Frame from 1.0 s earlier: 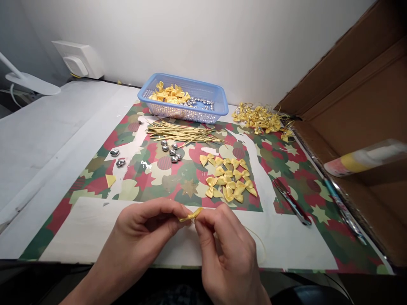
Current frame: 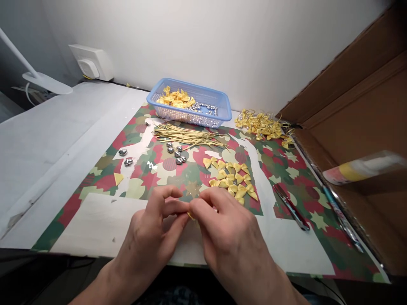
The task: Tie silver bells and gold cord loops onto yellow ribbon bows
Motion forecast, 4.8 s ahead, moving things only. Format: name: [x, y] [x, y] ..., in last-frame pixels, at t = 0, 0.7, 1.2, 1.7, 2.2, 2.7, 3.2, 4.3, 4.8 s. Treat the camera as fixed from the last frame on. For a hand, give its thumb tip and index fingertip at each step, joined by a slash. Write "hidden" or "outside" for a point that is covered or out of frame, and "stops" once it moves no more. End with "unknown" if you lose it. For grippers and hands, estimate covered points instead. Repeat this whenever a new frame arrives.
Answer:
yellow ribbon bow: [191, 216] [195, 222] [194, 223] [195, 219] [195, 224] [192, 224] [194, 236] [197, 240] [196, 236]
silver bell: hidden hidden [192, 237] [200, 217] [200, 213] [188, 236] [188, 249] [196, 253] [194, 249]
needle with yellow thread: hidden [252, 143] [301, 142] [238, 177] hidden hidden hidden hidden hidden
left hand: [181, 210]/[180, 195] [193, 218]/[191, 214] [193, 219]/[192, 220] [194, 217]/[198, 209] [192, 220]/[195, 221] [191, 219]/[195, 222] [192, 227]/[198, 229] [199, 246]/[201, 237] [200, 252]/[204, 229]
right hand: [205, 210]/[194, 222] [273, 129]/[280, 136] [318, 128]/[331, 128] [247, 175]/[244, 174] [204, 209]/[202, 219] [211, 232]/[196, 224] [203, 223]/[198, 231] [201, 233]/[207, 258] [202, 233]/[204, 255]

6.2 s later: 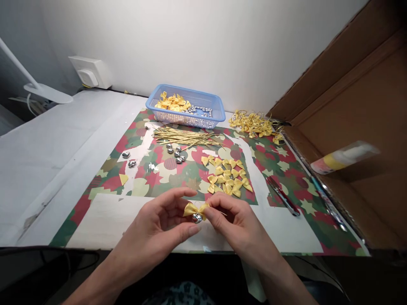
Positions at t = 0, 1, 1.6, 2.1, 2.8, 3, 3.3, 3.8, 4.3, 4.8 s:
yellow ribbon bow: [197, 210] [199, 227] [195, 220] [198, 210] [202, 202] [204, 203] [199, 202] [199, 204] [185, 211] [192, 205]
silver bell: [197, 218] [199, 231] [194, 228] [196, 217] [200, 211] [200, 211] [197, 209] [193, 213] [187, 217] [194, 211]
needle with yellow thread: hidden [217, 215] hidden hidden hidden hidden hidden hidden [216, 196] [218, 196]
left hand: [200, 222]/[199, 194] [197, 227]/[196, 206] [193, 227]/[194, 208] [185, 207]/[188, 190] [185, 149]/[185, 148] [190, 147]/[189, 141] [191, 146]/[190, 138] [191, 194]/[196, 194] [176, 201]/[186, 203] [190, 206]/[192, 202]
right hand: [202, 205]/[206, 221] [223, 208]/[206, 206] [208, 211]/[198, 212] [203, 207]/[206, 222] [209, 201]/[207, 216] [207, 201]/[206, 216] [205, 202]/[201, 214] [204, 214]/[195, 220] [228, 208]/[213, 191] [233, 203]/[218, 188]

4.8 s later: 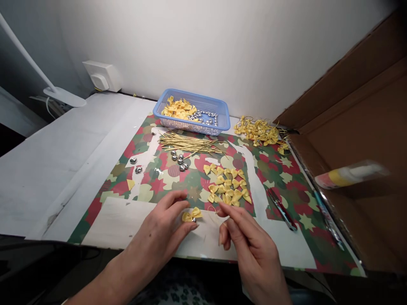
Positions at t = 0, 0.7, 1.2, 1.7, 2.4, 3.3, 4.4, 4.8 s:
yellow ribbon bow: [191, 215] [200, 221] [197, 217] [194, 207] stops
needle with yellow thread: [216, 210] [217, 238] [233, 208] [225, 200] hidden hidden hidden hidden
gold cord: hidden hidden hidden hidden hidden [217, 182] [211, 211] [207, 221]
gold cord: hidden hidden hidden hidden hidden [222, 159] [196, 179] [196, 179]
left hand: [190, 215]/[192, 210] [201, 218]/[202, 226] [195, 216]/[199, 219] [190, 208]/[197, 201] [199, 154]/[197, 146] [210, 180]/[212, 184] [206, 214]/[206, 230] [208, 213]/[209, 226]
right hand: [229, 218]/[217, 204] [225, 233]/[216, 243] [245, 199]/[236, 200] [233, 205]/[225, 203] [226, 218]/[215, 221] [235, 200]/[215, 194] [215, 197]/[207, 186] [219, 211]/[207, 196]

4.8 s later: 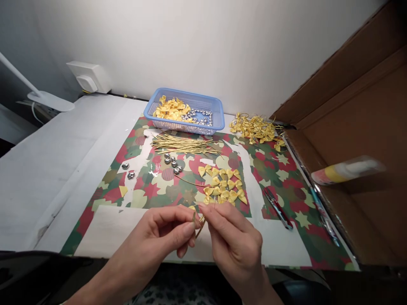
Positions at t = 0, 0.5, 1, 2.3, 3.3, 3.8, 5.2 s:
gold cord: [198, 229] [198, 234] [194, 246] [189, 244] [192, 253] [191, 249] [190, 247]
left hand: [199, 221]/[201, 234] [196, 226]/[195, 225] [201, 237]/[203, 239] [194, 236]/[193, 239] [184, 234]/[190, 230] [180, 234]/[191, 243] [179, 235]/[190, 239]
right hand: [211, 216]/[197, 204] [213, 226]/[196, 213] [208, 238]/[193, 222] [199, 232]/[184, 218] [204, 233]/[191, 239] [205, 236]/[190, 236] [203, 231]/[192, 243]

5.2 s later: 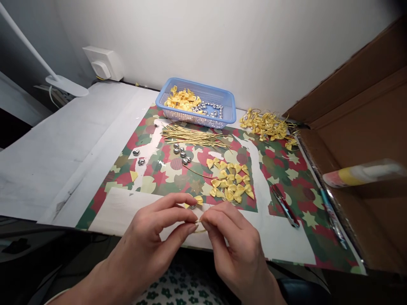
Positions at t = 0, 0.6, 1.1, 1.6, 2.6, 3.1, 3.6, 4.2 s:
yellow ribbon bow: [196, 201] [196, 201] [197, 198] [196, 198] [200, 202] [196, 207] stops
needle with yellow thread: hidden hidden hidden hidden hidden [202, 231] [197, 221] [204, 216]
gold cord: [198, 231] [193, 231] [198, 224] [193, 217] [203, 211] [191, 232] [188, 236] [191, 231]
left hand: [188, 220]/[199, 225] [183, 213]/[195, 223] [190, 203]/[199, 213] [187, 199]/[192, 209] [198, 209]/[201, 216] [187, 211]/[195, 223] [187, 214]/[192, 224] [184, 211]/[193, 217]
right hand: [211, 219]/[201, 228] [205, 215]/[198, 227] [206, 206]/[199, 218] [206, 199]/[200, 200] [212, 206]/[203, 205] [222, 238]/[208, 221] [212, 231]/[197, 226] [215, 219]/[205, 219]

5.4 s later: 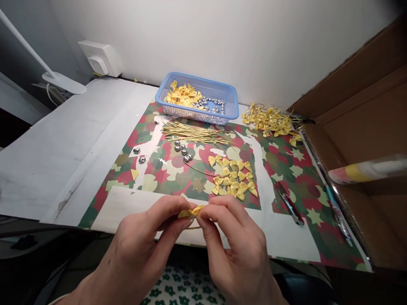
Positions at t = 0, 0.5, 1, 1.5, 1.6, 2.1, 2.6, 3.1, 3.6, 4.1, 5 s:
yellow ribbon bow: [192, 213] [192, 213] [196, 214] [192, 209] [192, 209] [193, 209] [193, 209] [194, 212] [199, 211] [198, 213] [203, 214]
needle with yellow thread: [196, 217] [201, 194] [216, 193] [201, 217] [201, 217] [201, 218] [201, 217] [201, 220] [201, 221] [201, 221] hidden
gold cord: [193, 228] [192, 226] [195, 236] [190, 230] [191, 228] [191, 228] [191, 228] [185, 230] [192, 234] [188, 235] hidden
left hand: [180, 216]/[193, 209] [178, 214]/[193, 210] [189, 212]/[194, 200] [190, 207]/[191, 193] [191, 207]/[191, 193] [193, 205]/[192, 193] [194, 207]/[193, 194] [191, 211]/[195, 196] [188, 213]/[195, 214] [189, 214]/[194, 221] [187, 216]/[196, 226]
right hand: [210, 214]/[199, 221] [207, 213]/[197, 221] [226, 202]/[213, 198] [217, 227]/[200, 223] [217, 227]/[200, 218] [214, 229]/[199, 221] [214, 228]/[199, 221] [212, 229]/[200, 229] [213, 228]/[201, 227] [213, 227]/[200, 229] [206, 219]/[212, 222]

